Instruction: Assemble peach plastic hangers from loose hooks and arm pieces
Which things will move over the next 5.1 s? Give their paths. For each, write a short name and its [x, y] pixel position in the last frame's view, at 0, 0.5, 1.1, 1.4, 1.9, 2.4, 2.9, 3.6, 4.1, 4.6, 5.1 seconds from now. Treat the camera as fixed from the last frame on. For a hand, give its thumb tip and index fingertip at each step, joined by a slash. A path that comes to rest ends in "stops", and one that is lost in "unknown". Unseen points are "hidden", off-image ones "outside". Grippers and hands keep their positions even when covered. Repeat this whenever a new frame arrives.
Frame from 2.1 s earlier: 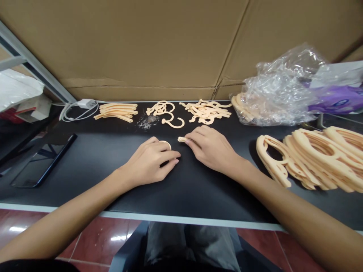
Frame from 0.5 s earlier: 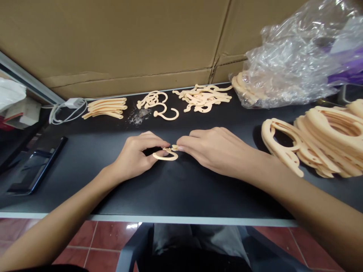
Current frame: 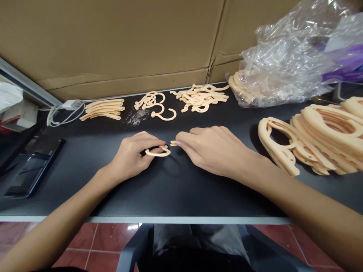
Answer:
peach plastic hanger hook: [159, 153] [158, 149] [156, 145] [158, 145] [159, 145] [156, 146] [158, 147] [159, 146] [165, 136] [158, 150] [160, 138]
peach plastic hanger arm: [175, 144] [174, 149] [173, 148] [174, 147] [174, 148] [173, 146] [173, 151] stops
left hand: [162, 148]/[167, 147] [163, 152]/[171, 152] [161, 151]/[169, 150] [161, 152]/[170, 153] [161, 149]/[169, 147] [163, 149]/[168, 149] [163, 154]/[168, 156] [162, 156]/[171, 158] [167, 154]/[174, 155] [166, 156]/[170, 158] [169, 156]/[171, 156]
right hand: [180, 143]/[184, 147] [182, 147]/[188, 152] [181, 147]/[188, 154] [181, 146]/[187, 154] [180, 147]/[186, 154] [181, 145]/[187, 152] [182, 148]/[188, 156] [186, 148]/[191, 157] [184, 148]/[187, 156] [180, 153]/[188, 156] [180, 154]/[190, 159]

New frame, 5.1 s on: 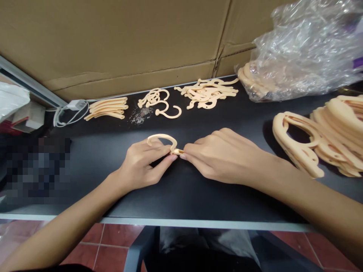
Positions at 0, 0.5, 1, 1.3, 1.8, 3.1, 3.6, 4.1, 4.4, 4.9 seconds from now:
peach plastic hanger hook: [164, 138] [180, 126] [149, 126] [94, 76] [151, 119] [164, 157] [164, 162] [164, 176] [166, 159] [158, 179]
peach plastic hanger arm: [179, 153] [176, 146] [175, 153] [164, 128] [141, 128] [108, 166] [112, 167] [112, 167] [108, 164] [150, 161]
peach plastic hanger arm: hidden hidden hidden hidden hidden hidden [121, 128] [184, 145] [167, 145] [174, 151]
wavy peach hanger end piece: hidden hidden hidden hidden [199, 123] [206, 115] stops
left hand: [174, 155]/[177, 156] [168, 147]/[181, 143] [156, 150]/[163, 146] [121, 119]/[126, 119] [146, 139]/[140, 132] [163, 149]/[152, 154] [168, 157]/[159, 158] [174, 169]/[163, 164] [174, 171]/[161, 161] [172, 171]/[160, 158]
right hand: [186, 153]/[197, 159] [177, 151]/[180, 152] [179, 143]/[180, 152] [199, 109]/[195, 123] [198, 123]/[192, 119] [135, 137]/[125, 129] [138, 137]/[138, 135] [196, 144]/[197, 147] [175, 152]/[167, 149] [177, 150]/[179, 151]

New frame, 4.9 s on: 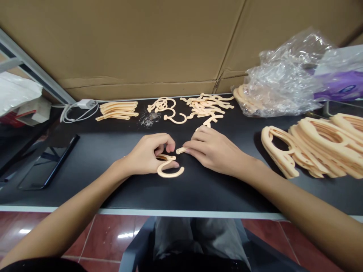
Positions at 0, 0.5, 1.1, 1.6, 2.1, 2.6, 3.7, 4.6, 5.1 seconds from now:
peach plastic hanger hook: [168, 173] [172, 136] [181, 128] [183, 139] [186, 150] [187, 148] [191, 143] [167, 114] [166, 127]
peach plastic hanger arm: [162, 157] [127, 149] [175, 149] [179, 150] [181, 152] [183, 154] [145, 149] [126, 144] [123, 142]
peach plastic hanger arm: [181, 150] [186, 141] [186, 148] [188, 152] [189, 155] [189, 157] [191, 156] [190, 147] [189, 148]
wavy peach hanger end piece: [209, 120] [209, 120] [209, 120] [209, 120] [209, 120] [209, 120] [209, 120] [205, 135] [203, 136]
left hand: [181, 166]/[170, 155] [176, 149]/[173, 148] [179, 151]/[177, 152] [180, 152]/[184, 155] [181, 154]/[188, 156] [180, 159]/[190, 160] [186, 160]/[193, 160] [167, 137]/[165, 139] [163, 138]/[160, 141]
right hand: [186, 150]/[185, 151] [193, 143]/[186, 142] [191, 148]/[193, 158] [195, 151]/[204, 162] [196, 152]/[198, 162] [197, 155]/[202, 166] [195, 154]/[206, 166] [203, 136]/[204, 139] [202, 136]/[203, 140]

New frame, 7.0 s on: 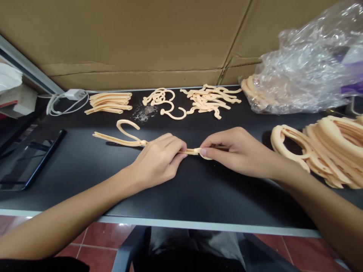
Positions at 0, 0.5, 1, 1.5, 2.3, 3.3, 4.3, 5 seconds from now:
peach plastic hanger hook: [126, 125] [127, 124] [126, 125] [129, 119] [129, 118] [128, 118] [130, 118] [146, 137]
peach plastic hanger arm: [116, 141] [117, 140] [120, 141] [121, 142] [120, 144] [120, 143] [113, 145] [121, 149]
peach plastic hanger arm: [188, 151] [188, 153] [187, 156] [188, 157] [189, 155] [189, 156] [186, 147] [193, 160]
wavy peach hanger end piece: [205, 154] [206, 156] [204, 159] [200, 158] [195, 156] [193, 156] [203, 149] [221, 151]
left hand: [183, 152]/[183, 156] [184, 153]/[184, 158] [188, 156]/[184, 163] [189, 157]/[185, 162] [188, 157]/[185, 162] [189, 156]/[190, 159] [181, 148]/[187, 147] [189, 161]/[194, 159]
right hand: [201, 153]/[201, 161] [202, 153]/[206, 163] [201, 157]/[204, 165] [202, 154]/[205, 167] [208, 156]/[209, 170] [203, 157]/[205, 167] [202, 144]/[202, 147] [218, 122]/[219, 123]

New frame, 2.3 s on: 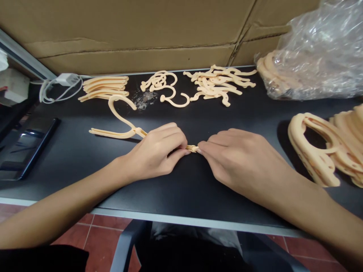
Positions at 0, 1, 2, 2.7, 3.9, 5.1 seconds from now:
peach plastic hanger hook: [119, 104] [117, 104] [121, 105] [142, 127] stops
peach plastic hanger arm: [112, 134] [111, 133] [104, 136] [113, 140] stops
peach plastic hanger arm: [189, 147] [189, 148] [187, 139] [194, 153] stops
wavy peach hanger end piece: [196, 149] [195, 149] [206, 141] [228, 143] stops
wavy peach hanger end piece: hidden hidden hidden [218, 103] [229, 105] [186, 143]
wavy peach hanger end piece: hidden hidden hidden hidden [225, 95] [210, 108]
left hand: [189, 149]/[185, 155] [190, 148]/[191, 152] [181, 139]/[187, 138] [190, 154]/[195, 152] [192, 156]/[196, 155] [196, 148]/[189, 139]
right hand: [211, 149]/[212, 164] [205, 150]/[207, 160] [205, 135]/[205, 139] [226, 110]/[227, 111] [239, 109]/[228, 104] [189, 139]/[192, 133]

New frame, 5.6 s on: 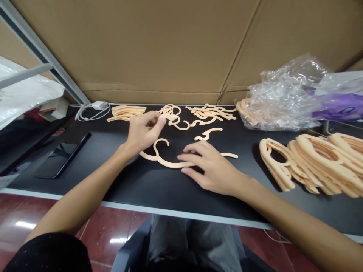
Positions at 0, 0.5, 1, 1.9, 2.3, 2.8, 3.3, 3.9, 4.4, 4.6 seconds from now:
peach plastic hanger hook: [160, 143] [174, 145] [184, 145] [215, 135] [219, 136] [227, 131] [243, 132] [247, 133] [252, 135] [253, 136]
peach plastic hanger arm: [146, 156] [157, 158] [172, 165] [193, 158] [195, 159] [197, 156] [192, 154] stops
peach plastic hanger arm: [176, 165] [188, 167] [209, 141] [234, 141] [234, 142] [239, 140] [253, 149] stops
wavy peach hanger end piece: [227, 155] [239, 156] [209, 126] [225, 123] [224, 123] [238, 114] [292, 120] [291, 137] [291, 141] [288, 143]
wavy peach hanger end piece: [163, 117] [168, 123] [165, 123] [176, 144] [175, 148] [176, 148] [177, 147] [176, 146] [182, 150] [183, 152]
left hand: [164, 119]/[164, 123] [167, 122]/[164, 127] [164, 122]/[162, 126] [175, 142]/[174, 142] [175, 145]/[174, 148] [175, 147]/[173, 148] [178, 149]/[176, 149] [179, 147]/[177, 151] [180, 149]/[180, 156] [180, 150]/[180, 157]
right hand: [184, 166]/[179, 161] [183, 170]/[177, 165] [181, 173]/[178, 162] [195, 160]/[194, 159] [190, 159]/[190, 162] [192, 157]/[192, 158] [193, 155]/[191, 159] [195, 152]/[194, 158] stops

